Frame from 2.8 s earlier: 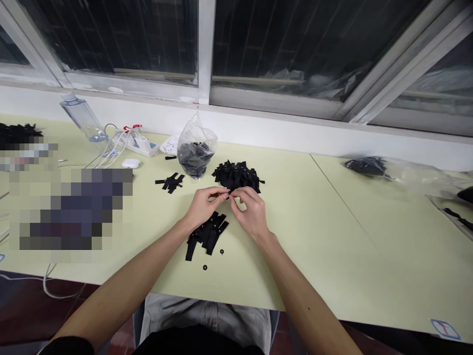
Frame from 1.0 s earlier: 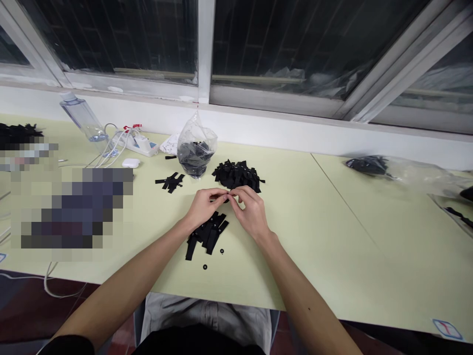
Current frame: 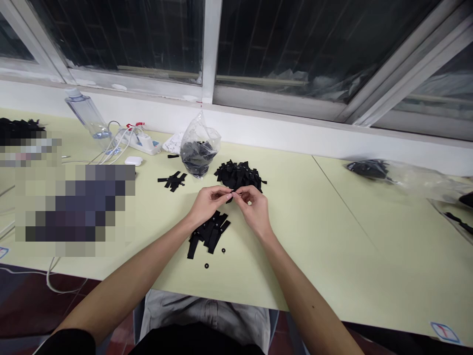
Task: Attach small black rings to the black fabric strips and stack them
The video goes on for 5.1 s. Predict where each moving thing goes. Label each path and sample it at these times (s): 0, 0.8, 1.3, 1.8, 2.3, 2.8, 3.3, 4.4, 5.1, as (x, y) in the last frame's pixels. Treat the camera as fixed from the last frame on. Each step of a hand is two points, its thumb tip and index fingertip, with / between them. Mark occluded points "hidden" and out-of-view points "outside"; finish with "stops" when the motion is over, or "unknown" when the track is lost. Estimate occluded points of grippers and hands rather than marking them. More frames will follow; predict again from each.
black fabric strip: (230, 198) (230, 197) (228, 196) (226, 200) (227, 198) (227, 199) (225, 202) (244, 161) hidden
left hand: (232, 196)/(234, 193) (232, 196)/(232, 195) (229, 194)/(229, 193) (230, 195)/(232, 196) (228, 196)/(231, 195) (229, 196)/(231, 196) (230, 197)/(231, 197) (221, 189)/(224, 187) (216, 186)/(219, 184)
right hand: (235, 194)/(236, 194) (235, 194)/(235, 194) (234, 194)/(234, 193) (234, 196)/(233, 193) (233, 197)/(232, 193) (230, 197)/(231, 193) (230, 197)/(234, 195) (240, 160)/(238, 158) (213, 204)/(214, 203)

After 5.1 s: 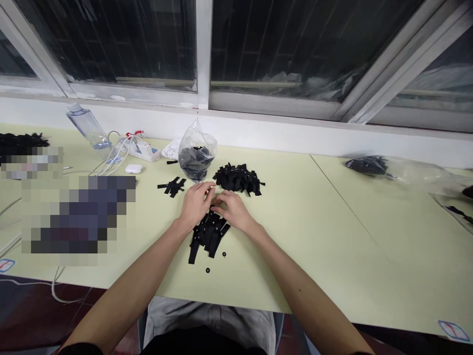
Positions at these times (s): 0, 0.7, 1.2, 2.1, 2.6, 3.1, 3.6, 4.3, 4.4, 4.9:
black fabric strip: (215, 207) (224, 195) (221, 194) (224, 197) (225, 199) (225, 203) (224, 204) (227, 202) stops
left hand: (214, 190)/(217, 188) (227, 198)/(228, 196) (222, 196)/(225, 192) (226, 199)/(231, 195) (227, 200)/(233, 197) (226, 198)/(230, 197) (225, 200)/(231, 199) (227, 201)/(231, 205) (228, 201)/(232, 205) (228, 198)/(231, 201)
right hand: (212, 208)/(213, 207) (234, 193)/(233, 194) (231, 197)/(229, 199) (232, 197)/(230, 198) (233, 198)/(231, 199) (234, 197)/(233, 198) (232, 199)/(231, 200) (236, 201)/(231, 204) stops

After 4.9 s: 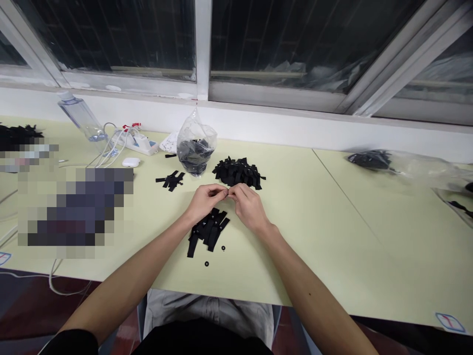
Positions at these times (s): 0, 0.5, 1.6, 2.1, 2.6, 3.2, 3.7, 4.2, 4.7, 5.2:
black fabric strip: (226, 193) (228, 188) (224, 197) (223, 197) (226, 195) (229, 194) (231, 196) (229, 198) (230, 198) (243, 176)
left hand: (228, 192)/(231, 195) (225, 188)/(226, 185) (228, 190)/(229, 188) (228, 191)/(229, 189) (228, 190)/(229, 188) (228, 191)/(233, 190) (228, 193)/(232, 193) (228, 193)/(231, 192) (229, 194)/(231, 197) (221, 184)/(224, 179)
right hand: (234, 195)/(228, 198) (237, 192)/(233, 194) (234, 189)/(232, 191) (234, 189)/(236, 186) (237, 189)/(234, 189) (235, 190)/(234, 190) (235, 190)/(233, 192) (233, 191)/(231, 192) (234, 192)/(231, 191) (243, 174)/(245, 179)

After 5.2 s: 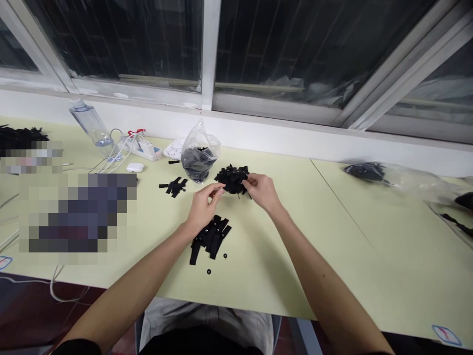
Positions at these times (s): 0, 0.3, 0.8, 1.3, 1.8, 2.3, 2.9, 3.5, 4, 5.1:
black fabric strip: (245, 184) (248, 167) hidden hidden hidden hidden hidden hidden hidden hidden
black fabric strip: hidden hidden (222, 228) (221, 226) (223, 221) (225, 209) (229, 199) stops
left hand: (224, 192)/(227, 187) (220, 190)/(223, 184) (219, 189)/(221, 184) (220, 191)/(224, 186) (223, 193)/(227, 188) (229, 198)/(228, 202) (233, 202)/(233, 200) (231, 201)/(232, 200) (229, 199)/(231, 197) (229, 200)/(233, 200)
right hand: (245, 182)/(246, 188) (248, 165)/(248, 162) (221, 219)/(224, 219) (217, 228)/(220, 223) (224, 215)/(223, 216) (231, 204)/(231, 208) (238, 199)/(236, 201) (242, 196)/(239, 196) (235, 201)/(230, 202) (236, 200)/(232, 200)

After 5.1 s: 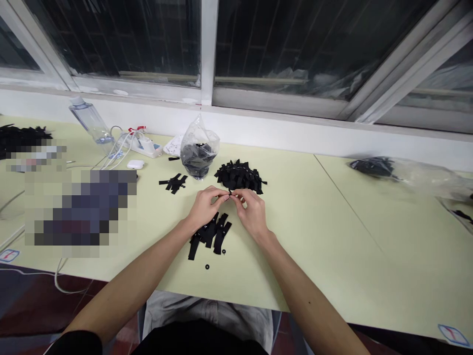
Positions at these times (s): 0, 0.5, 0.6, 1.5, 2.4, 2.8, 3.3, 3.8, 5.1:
black fabric strip: (225, 195) (225, 199) (225, 201) (224, 201) (227, 206) (228, 207) (227, 208) (233, 207) (228, 195)
small black ring: (231, 193) (231, 193) (231, 194) (231, 195) (231, 195) (231, 195) hidden hidden (230, 208)
right hand: (235, 196)/(231, 196) (237, 195)/(232, 196) (236, 195)/(233, 196) (235, 198)/(232, 199) (238, 200)/(233, 201) (239, 202)/(233, 203) (242, 204)/(233, 205) (240, 202)/(231, 204) (237, 204)/(231, 206)

